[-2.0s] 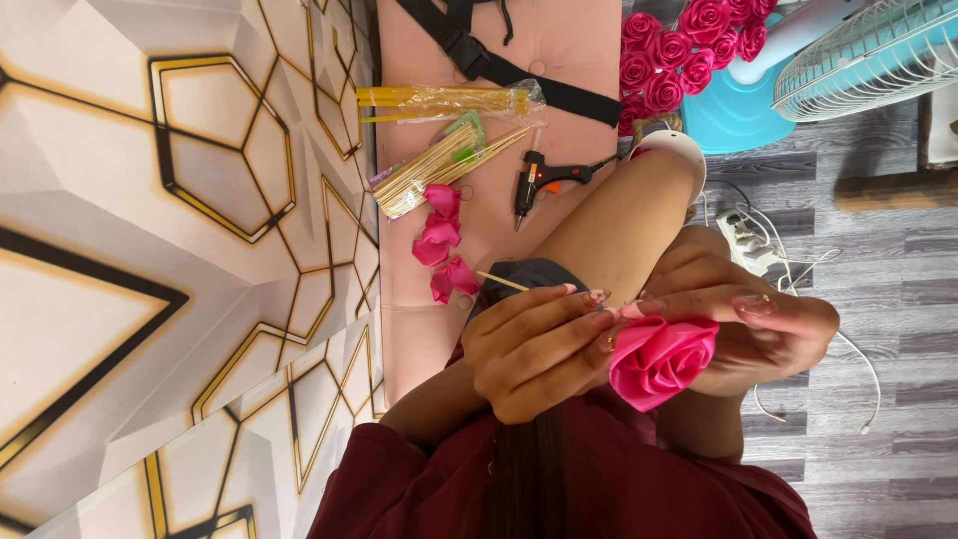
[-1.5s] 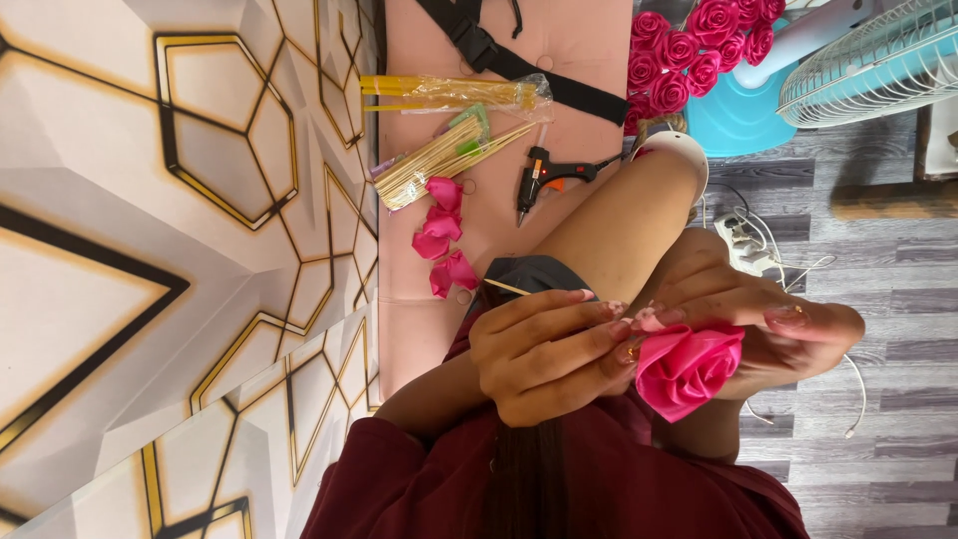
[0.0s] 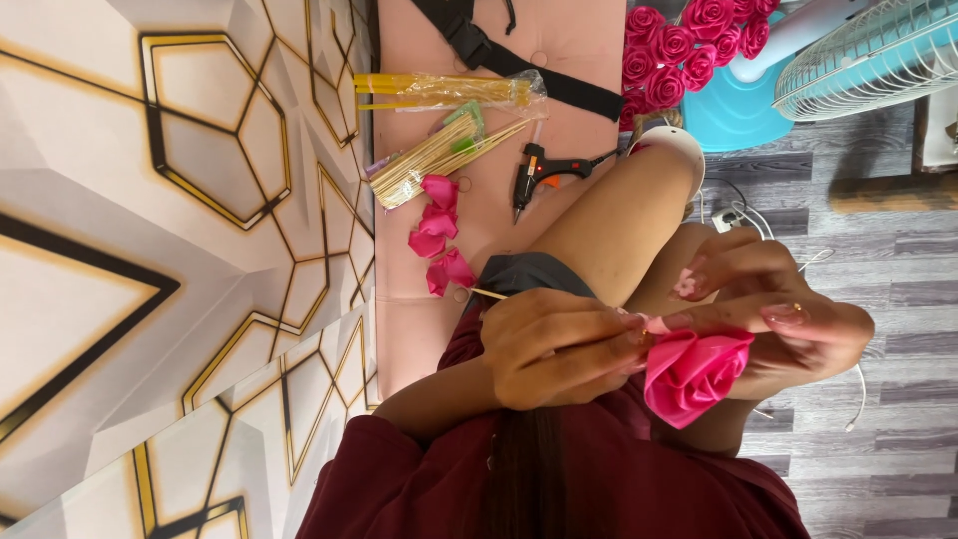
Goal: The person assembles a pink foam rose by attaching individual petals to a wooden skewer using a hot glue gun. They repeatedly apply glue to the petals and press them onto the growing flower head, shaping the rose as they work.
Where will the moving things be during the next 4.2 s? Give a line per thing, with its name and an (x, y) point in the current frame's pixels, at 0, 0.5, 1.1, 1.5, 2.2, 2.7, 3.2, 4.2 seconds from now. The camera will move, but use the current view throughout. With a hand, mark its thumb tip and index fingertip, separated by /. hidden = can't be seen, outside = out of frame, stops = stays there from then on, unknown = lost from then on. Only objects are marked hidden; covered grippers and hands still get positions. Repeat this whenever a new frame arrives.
pink rose on wooden skewer: (696, 374) (704, 390) (693, 380) (673, 384) (623, 361) (610, 335) (583, 298) (588, 253)
left hand: (645, 343)/(642, 339) (664, 359)/(647, 351) (645, 366)/(621, 348) (627, 351)/(614, 352) (593, 343)/(576, 328) (587, 332)/(567, 313) (562, 296)/(540, 292) (565, 253)/(530, 254)
right hand: (664, 375)/(775, 323) (688, 409)/(786, 339) (675, 404)/(778, 329) (662, 395)/(742, 318) (598, 390)/(734, 305) (606, 344)/(692, 259) (588, 318)/(656, 213) (579, 285)/(650, 171)

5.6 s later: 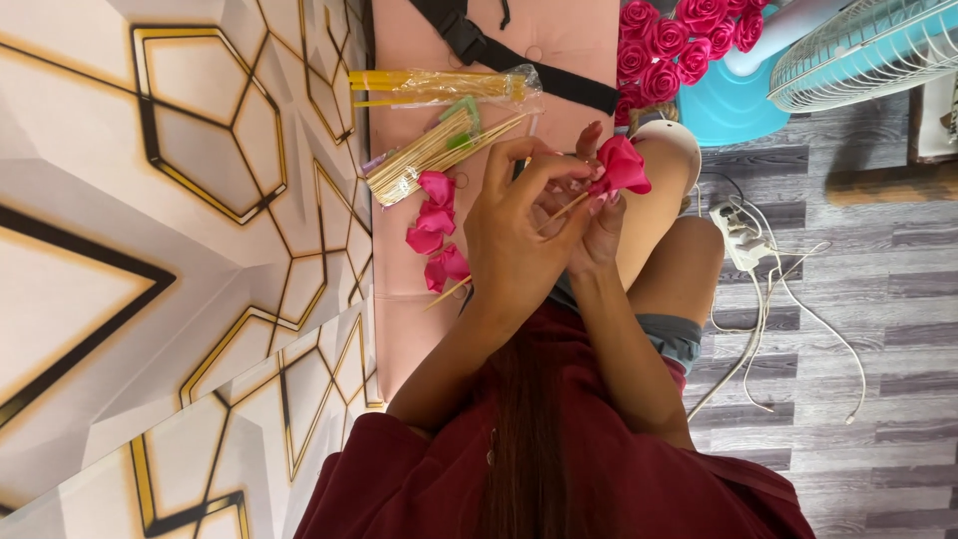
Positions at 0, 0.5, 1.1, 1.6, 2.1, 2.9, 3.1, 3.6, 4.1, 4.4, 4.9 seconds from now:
pink rose on wooden skewer: (620, 166) (639, 182) (643, 182) (641, 177) (645, 246) (666, 288) (663, 286) (656, 264) (595, 253) (612, 275) (615, 272)
left hand: (596, 198)/(583, 172) (605, 197)/(579, 180) (607, 199)/(580, 169) (609, 202)/(580, 168) (618, 260)/(590, 204) (624, 295)/(608, 228) (620, 291)/(605, 224) (615, 275)/(602, 219) (617, 283)/(623, 245) (628, 294)/(625, 274) (630, 294)/(631, 272)
right hand: (611, 191)/(596, 121) (627, 209)/(619, 134) (633, 213)/(625, 128) (632, 207)/(626, 123) (627, 258)/(651, 166) (667, 303)/(683, 210) (674, 304)/(697, 203) (590, 298)/(598, 244) (574, 282)/(583, 282) (571, 279)/(577, 271) (574, 286)/(578, 266)

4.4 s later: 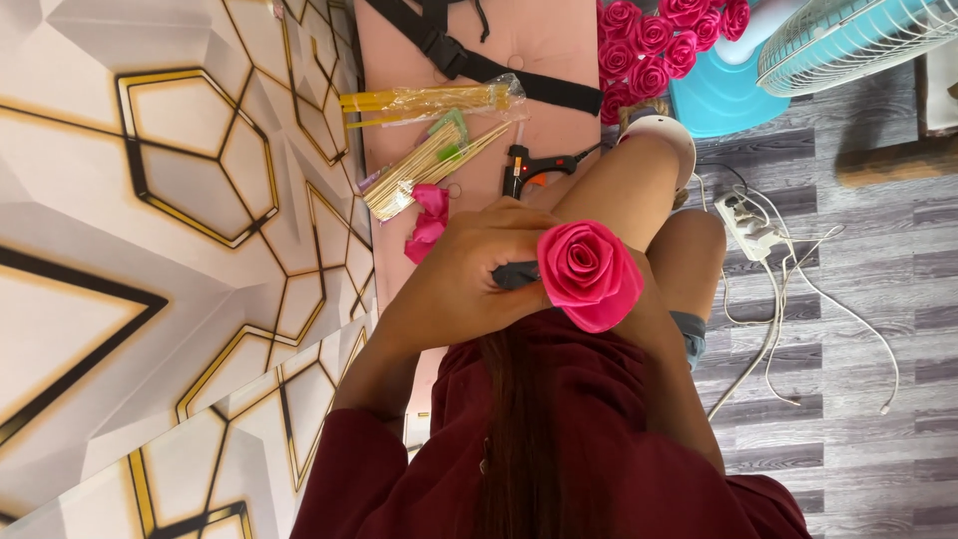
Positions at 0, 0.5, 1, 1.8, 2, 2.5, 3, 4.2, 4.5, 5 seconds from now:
pink rose on wooden skewer: (588, 273) (589, 270) (604, 305) (375, 210) (383, 228) (436, 246) (468, 252) (492, 251) (479, 228) (442, 208)
pink petal: (424, 237) (424, 237) (424, 237) hidden hidden hidden (519, 224) (536, 237) (554, 215) (523, 202)
left hand: (584, 290)/(581, 270) (588, 290)/(588, 268) (606, 305)/(594, 285) (398, 222)/(415, 220) (415, 232)/(421, 238) (454, 242)/(461, 231) (510, 260)/(494, 236) (528, 276)/(510, 247) (544, 242)/(518, 212) (506, 221)/(489, 194)
right hand: (559, 280)/(564, 272) (559, 287)/(563, 266) (553, 286)/(556, 254) (448, 253)/(452, 242) (436, 230)/(440, 208) (454, 233)/(456, 225) (527, 234)/(533, 203) (534, 270)/(543, 211) (554, 227)/(558, 205) (529, 197)/(540, 193)

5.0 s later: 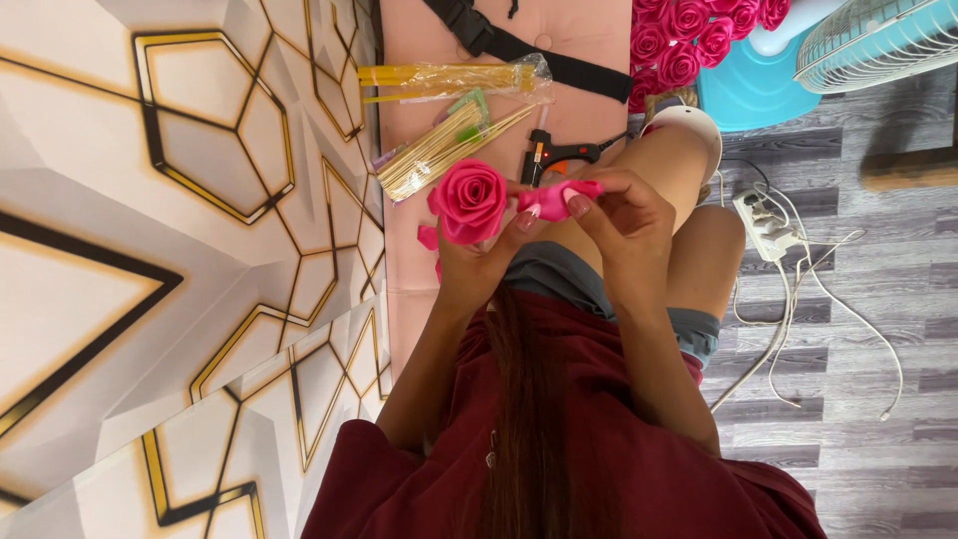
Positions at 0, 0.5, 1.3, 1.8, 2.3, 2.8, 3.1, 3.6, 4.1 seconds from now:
pink rose on wooden skewer: (470, 201) (387, 180) (410, 179) (432, 186) (436, 187) (430, 190) (422, 186) (414, 185) (404, 184)
pink petal: (557, 199) (472, 166) (482, 161) (500, 173) (502, 176) (504, 176) (502, 175) (498, 173) (493, 175)
black hot glue gun: (546, 156) (544, 157) (630, 85) (586, 110) (587, 115) (602, 119) (604, 128) (622, 142) (624, 156)
left hand: (537, 218)/(519, 187) (448, 179)/(443, 162) (462, 170)/(456, 154) (482, 174)/(469, 158) (486, 184)/(453, 159) (486, 183)/(451, 159) (475, 179)/(443, 156) (476, 183)/(450, 157) (464, 173)/(453, 153)
right hand: (562, 193)/(573, 190) (556, 168)/(558, 139) (624, 114)/(642, 100) (577, 130)/(616, 120) (583, 134)/(620, 115) (596, 136)/(636, 117) (599, 146)/(643, 126) (617, 154)/(658, 133) (619, 172)/(659, 155)

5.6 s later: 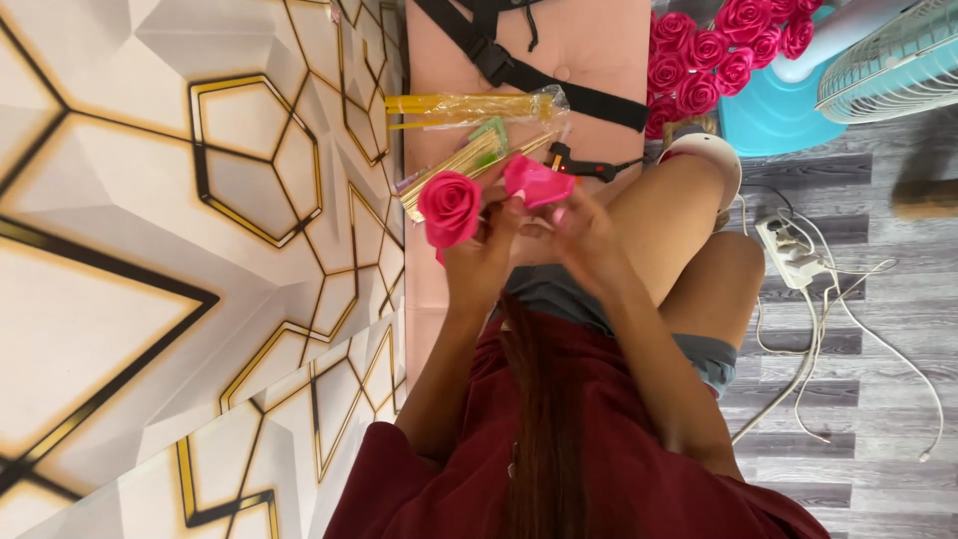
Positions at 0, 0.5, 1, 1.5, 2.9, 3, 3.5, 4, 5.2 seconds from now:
pink rose on wooden skewer: (451, 207) (528, 261) (540, 268) (529, 249) (566, 283) (567, 283) (576, 289) (588, 291) (596, 292)
pink petal: (537, 181) (638, 188) (646, 240) (633, 248) (620, 271) (622, 269) (633, 264) (640, 266) (649, 265)
left hand: (527, 198)/(507, 163) (565, 219)/(595, 192) (565, 225)/(583, 208) (589, 237)/(595, 230) (618, 259)/(608, 234) (622, 262)/(610, 236) (626, 286)/(611, 249) (628, 313)/(612, 261) (629, 311)/(613, 258)
right hand: (550, 216)/(544, 176) (632, 196)/(636, 189) (654, 240)/(651, 227) (650, 246)/(654, 215) (638, 267)/(643, 246) (639, 263)/(644, 245) (646, 259)/(654, 243) (650, 258)/(661, 243) (659, 264)/(671, 245)

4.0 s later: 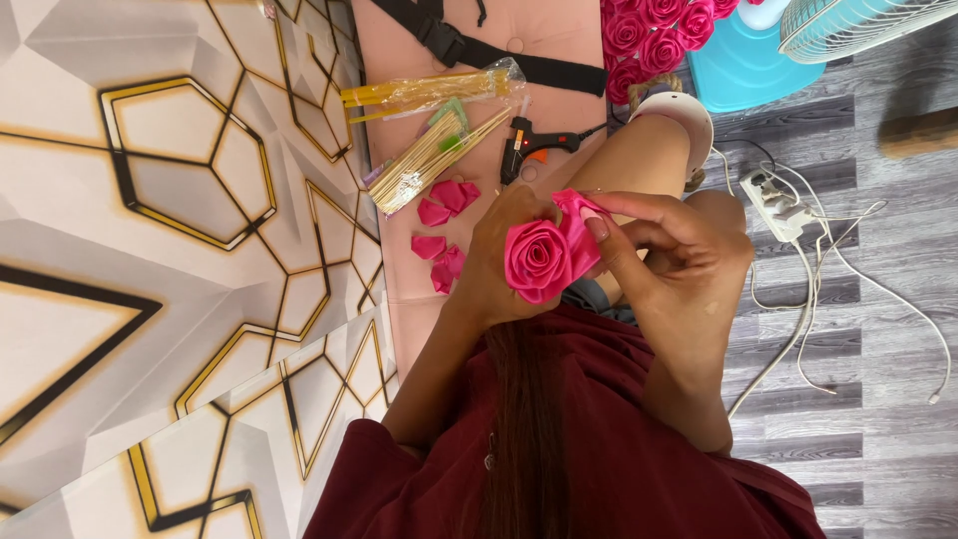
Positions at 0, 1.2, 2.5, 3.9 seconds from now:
pink rose on wooden skewer: (537, 259) (547, 259) (567, 267) (581, 277)
pink petal: (578, 226) (585, 224) (582, 234) (600, 248)
left hand: (579, 277)/(558, 226) (583, 275)/(560, 222) (593, 286)/(577, 223) (587, 311)/(590, 214)
right hand: (587, 216)/(596, 199) (594, 221)/(604, 200) (588, 225)/(580, 206) (589, 264)/(581, 236)

